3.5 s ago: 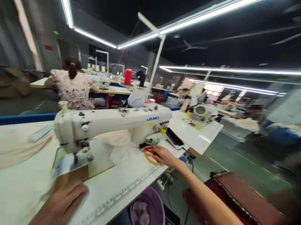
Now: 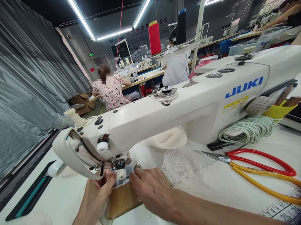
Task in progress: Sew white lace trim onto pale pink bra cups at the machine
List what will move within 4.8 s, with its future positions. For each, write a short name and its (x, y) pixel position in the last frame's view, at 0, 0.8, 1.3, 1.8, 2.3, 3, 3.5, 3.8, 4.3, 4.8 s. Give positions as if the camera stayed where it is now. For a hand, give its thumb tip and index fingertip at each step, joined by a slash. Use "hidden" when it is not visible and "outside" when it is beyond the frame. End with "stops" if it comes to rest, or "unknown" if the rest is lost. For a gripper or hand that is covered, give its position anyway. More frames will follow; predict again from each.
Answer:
red sewing thread: (107, 173) (108, 172) (107, 171) (106, 171) (112, 170) (114, 169) (126, 206) (132, 213) (121, 176) (126, 171)
left hand: (115, 176)/(107, 186) (119, 173)/(109, 183) (120, 171)/(112, 177) (118, 172)/(113, 175) (118, 172)/(105, 187) (115, 171)/(113, 179) unknown
right hand: (137, 183)/(135, 185) (140, 183)/(134, 183) (142, 185)/(133, 184) (141, 185)/(133, 184) (130, 170)/(127, 171) (123, 168)/(120, 168) (135, 211)/(133, 214) outside (126, 179)/(129, 183) (131, 178)/(137, 181)

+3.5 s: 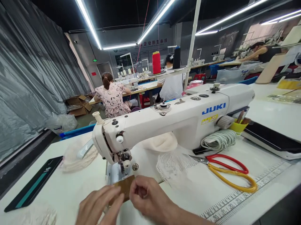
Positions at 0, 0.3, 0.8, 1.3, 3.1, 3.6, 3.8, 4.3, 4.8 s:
red sewing thread: (127, 193) (132, 197) (122, 172) (126, 168) (124, 166) (124, 166) (125, 166) (127, 164) (126, 163)
right hand: (134, 197)/(133, 198) (136, 209)/(136, 207) (127, 173)/(128, 177) (131, 173)/(135, 177) unknown

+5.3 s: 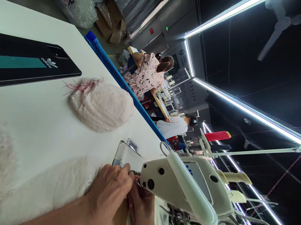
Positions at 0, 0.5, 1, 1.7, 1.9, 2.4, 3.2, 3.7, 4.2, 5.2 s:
left hand: (126, 199)/(128, 187) (122, 180)/(127, 183) (125, 196)/(126, 186) (118, 176)/(126, 184) (118, 177)/(126, 185) (120, 184)/(126, 185) (121, 180)/(127, 184) (120, 175)/(126, 184) (120, 175)/(126, 184) (121, 191)/(127, 185)

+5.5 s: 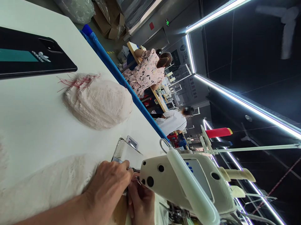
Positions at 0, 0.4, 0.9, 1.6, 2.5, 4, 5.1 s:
left hand: (122, 180)/(126, 183) (120, 182)/(127, 183) (120, 181)/(127, 183) (121, 172)/(126, 183) (119, 177)/(123, 186) (119, 174)/(124, 185) (119, 174)/(124, 183)

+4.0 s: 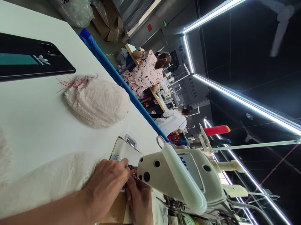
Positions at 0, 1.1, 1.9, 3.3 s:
right hand: (129, 174)/(124, 176) (130, 174)/(125, 180) (133, 175)/(126, 184) (131, 175)/(131, 199)

